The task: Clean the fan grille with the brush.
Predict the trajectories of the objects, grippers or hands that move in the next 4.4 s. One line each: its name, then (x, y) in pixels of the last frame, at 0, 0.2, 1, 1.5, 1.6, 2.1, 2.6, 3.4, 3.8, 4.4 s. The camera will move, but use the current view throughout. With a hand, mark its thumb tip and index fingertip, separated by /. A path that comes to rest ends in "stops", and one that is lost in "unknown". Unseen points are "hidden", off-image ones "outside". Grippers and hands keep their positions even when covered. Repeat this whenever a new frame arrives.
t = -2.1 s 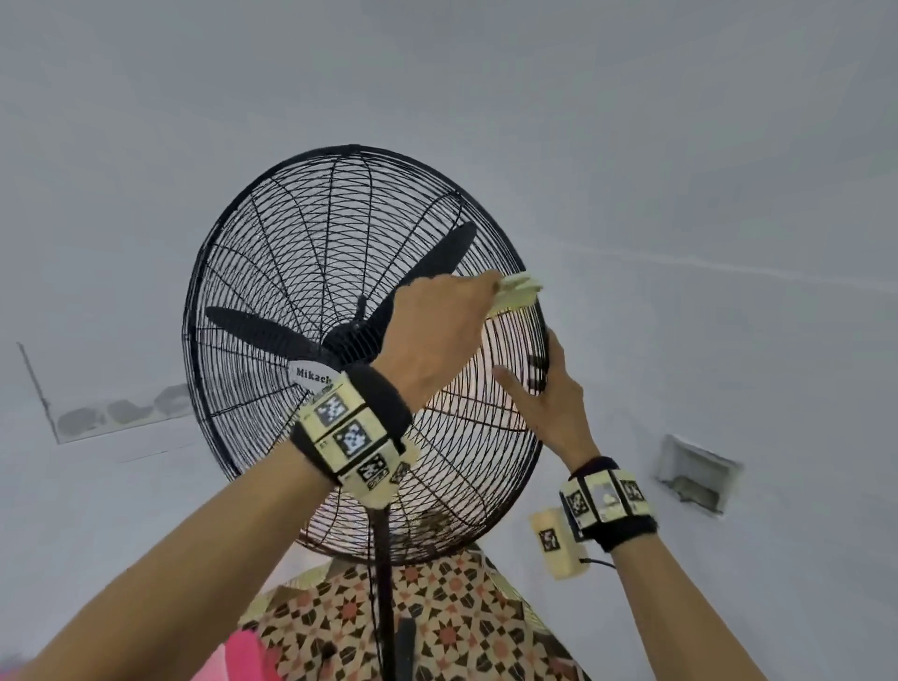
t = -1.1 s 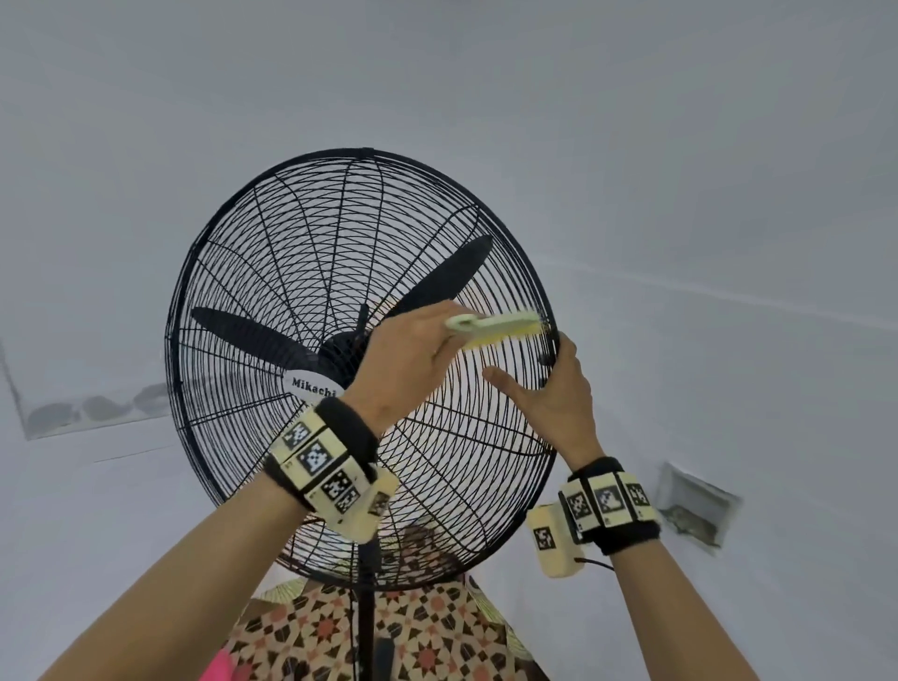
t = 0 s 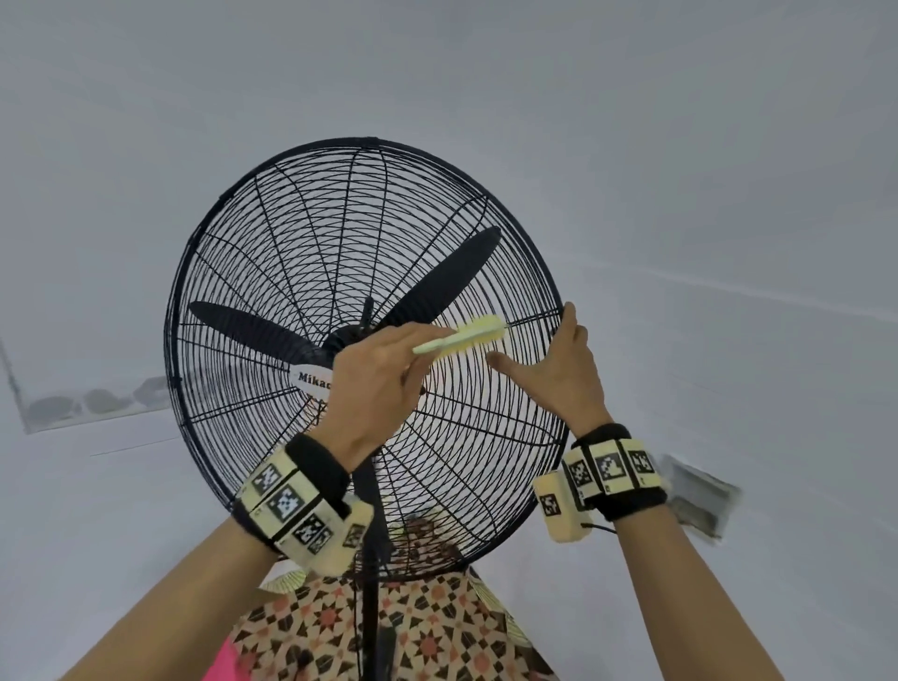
pale green brush with yellow bristles: (467, 336) (435, 351) (386, 359) (357, 379) (346, 376) (354, 370) (366, 376) (511, 380) (525, 347) (457, 345)
left hand: (431, 349)/(444, 331) (402, 359)/(413, 347) (350, 376)/(359, 357) (327, 390)/(333, 377) (319, 386)/(324, 372) (318, 390)/(326, 375) (357, 386)/(368, 371) (348, 335)/(322, 308) (383, 334)/(350, 310) (398, 327)/(405, 262)
right hand: (487, 352)/(569, 304) (494, 354)/(574, 314) (495, 356)/(579, 315) (496, 354)/(581, 316) (493, 353)/(579, 315) (490, 352)/(577, 313) (379, 386)/(377, 356) (522, 390)/(542, 372) (537, 354)/(535, 366) (456, 340)/(464, 330)

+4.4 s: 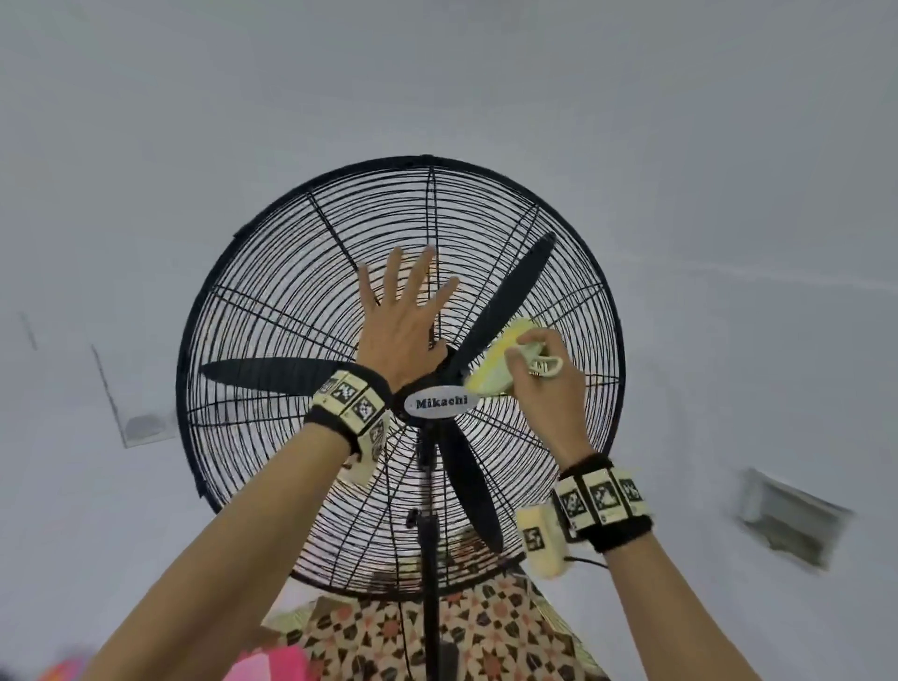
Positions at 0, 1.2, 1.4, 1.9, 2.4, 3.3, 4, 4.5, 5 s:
pale green brush with yellow bristles: (509, 359) (483, 335) (502, 354) (485, 322) (506, 321) (522, 335) (531, 297) (542, 316) (545, 280)
left hand: (447, 343)/(452, 276) (436, 347)/(427, 282) (434, 347)/(426, 284) (431, 348)/(423, 282) (456, 320)/(456, 216) (453, 314)/(436, 230) stops
right hand: (508, 354)/(516, 344) (478, 346)/(490, 351) (495, 344)/(508, 350) (477, 328)/(491, 331) (505, 330)/(514, 323) (511, 312)/(531, 316) (529, 291)/(540, 296) (540, 291)/(558, 297) (538, 262)/(548, 268)

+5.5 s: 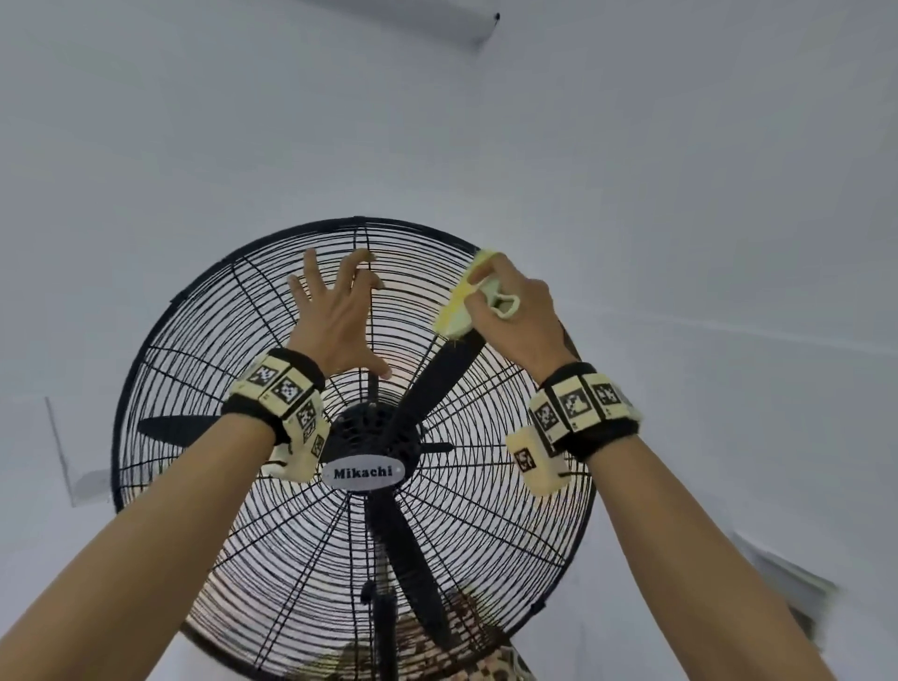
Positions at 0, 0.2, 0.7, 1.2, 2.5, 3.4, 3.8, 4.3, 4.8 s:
pale green brush with yellow bristles: (470, 296) (506, 346) (511, 318) (540, 349) (504, 254) (518, 246) (555, 272) (505, 237) (503, 244)
left hand: (390, 382)/(373, 293) (391, 378)/(371, 289) (432, 347)/(414, 259) (448, 329)/(451, 255) (427, 337)/(435, 258) (433, 335)/(439, 257) stops
right hand: (478, 292)/(479, 286) (500, 312)/(512, 303) (503, 306)/(530, 276) (536, 318)/(549, 306) (528, 228)/(534, 241) (534, 229)/(535, 229) (568, 243)/(573, 260) (521, 217)/(529, 224) (521, 218)/(518, 223)

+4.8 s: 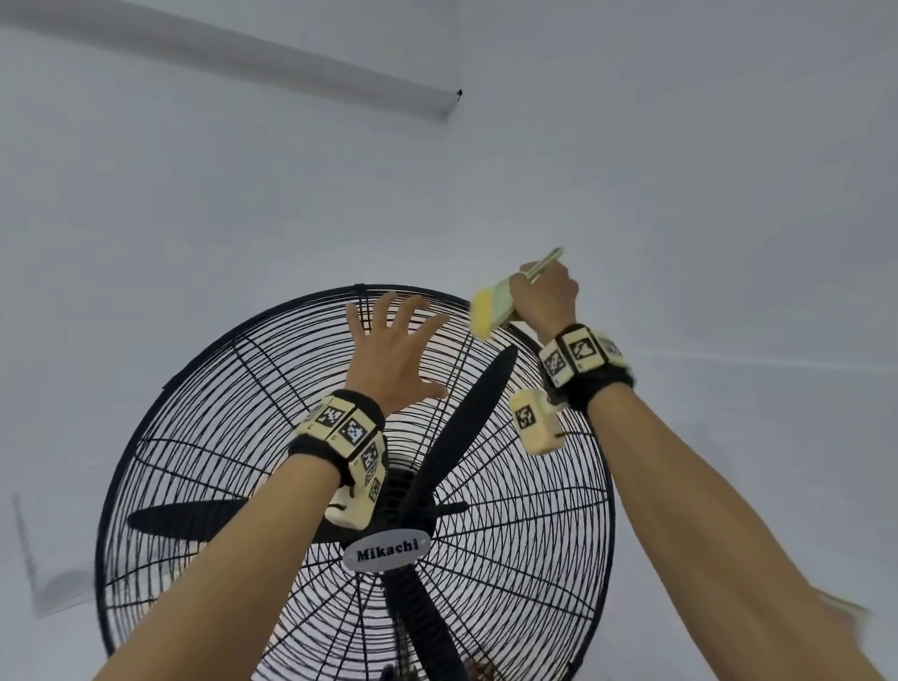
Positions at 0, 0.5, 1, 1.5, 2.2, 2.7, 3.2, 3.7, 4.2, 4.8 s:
pale green brush with yellow bristles: (504, 300) (484, 356) (478, 355) (478, 364) (467, 405) (466, 407) (444, 447) (416, 512) (427, 498) (411, 573)
left hand: (448, 391)/(442, 313) (416, 441)/(397, 341) (409, 447)/(386, 352) (411, 446)/(387, 356) (392, 446)/(382, 372) (393, 480)/(377, 381) (385, 490)/(370, 386) (386, 490)/(370, 385) (386, 493)/(371, 387) (379, 496)/(368, 387)
right hand: (519, 277)/(516, 281) (502, 328)/(502, 319) (497, 329)/(500, 314) (487, 363)/(498, 332) (477, 398)/(493, 365) (474, 421)/(497, 381) (452, 474)/(477, 426) (431, 523)/(449, 467) (435, 527)/(460, 473) (425, 562)/(432, 512)

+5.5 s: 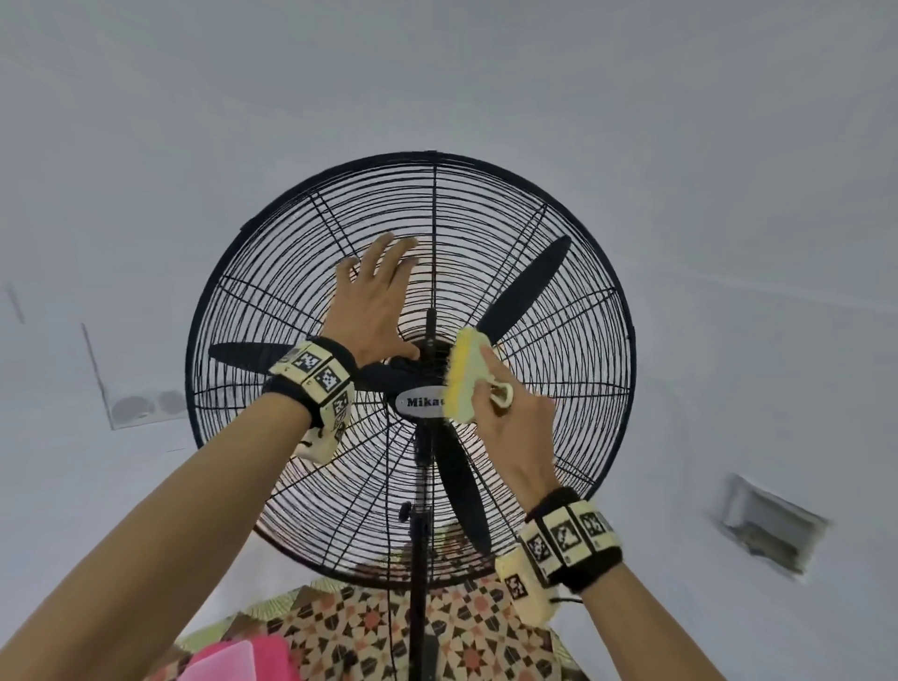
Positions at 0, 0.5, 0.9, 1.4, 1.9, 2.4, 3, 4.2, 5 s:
pale green brush with yellow bristles: (469, 376) (465, 375) (477, 352) (447, 348) (482, 313) (453, 314) (469, 289) (505, 254) (534, 198)
left hand: (418, 359)/(409, 260) (413, 359)/(406, 262) (414, 356)/(405, 262) (417, 355)/(410, 266) (412, 349)/(405, 262) (419, 351)/(410, 262) (422, 351)/(414, 267) (421, 349)/(412, 262) (433, 265)/(420, 178)
right hand: (477, 384)/(484, 346) (473, 382)/(474, 345) (484, 350)/(494, 310) (460, 358)/(468, 312) (473, 323)/(490, 278) (462, 314)/(471, 272) (472, 288)/(484, 244) (500, 250)/(515, 220) (526, 218)/(537, 174)

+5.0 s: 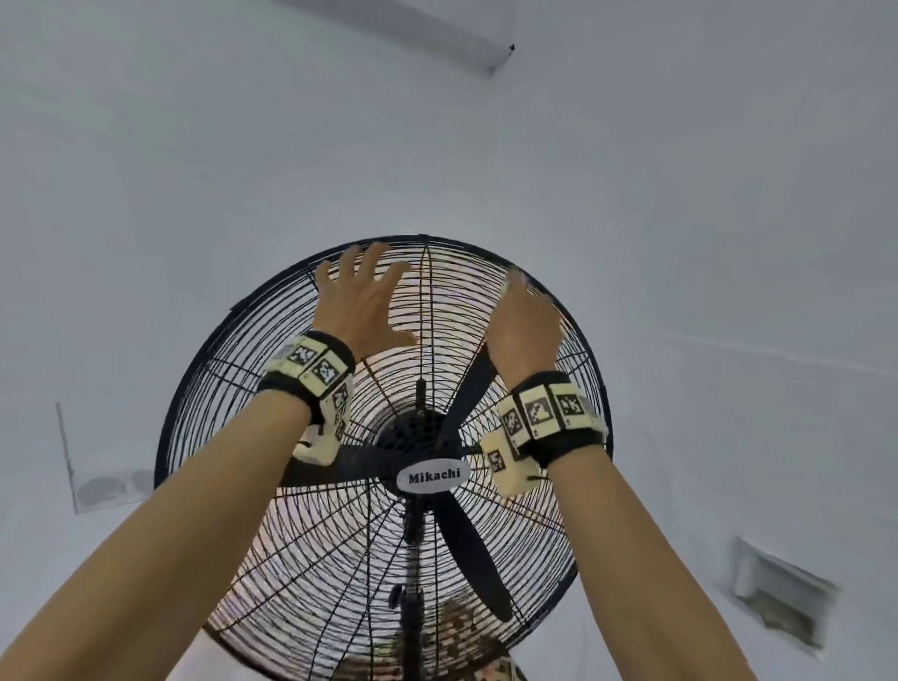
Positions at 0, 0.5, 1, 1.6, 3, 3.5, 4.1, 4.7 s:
pale green brush with yellow bristles: (514, 277) (481, 296) (447, 264) (522, 291) (463, 228) (453, 226) (443, 217) (447, 221)
right hand: (507, 296)/(515, 255) (486, 279)/(489, 252) (466, 244)/(472, 217) (528, 242)/(537, 228) (491, 196)/(509, 196) (482, 192)/(498, 194) (461, 175)/(478, 180) (455, 164)/(469, 185)

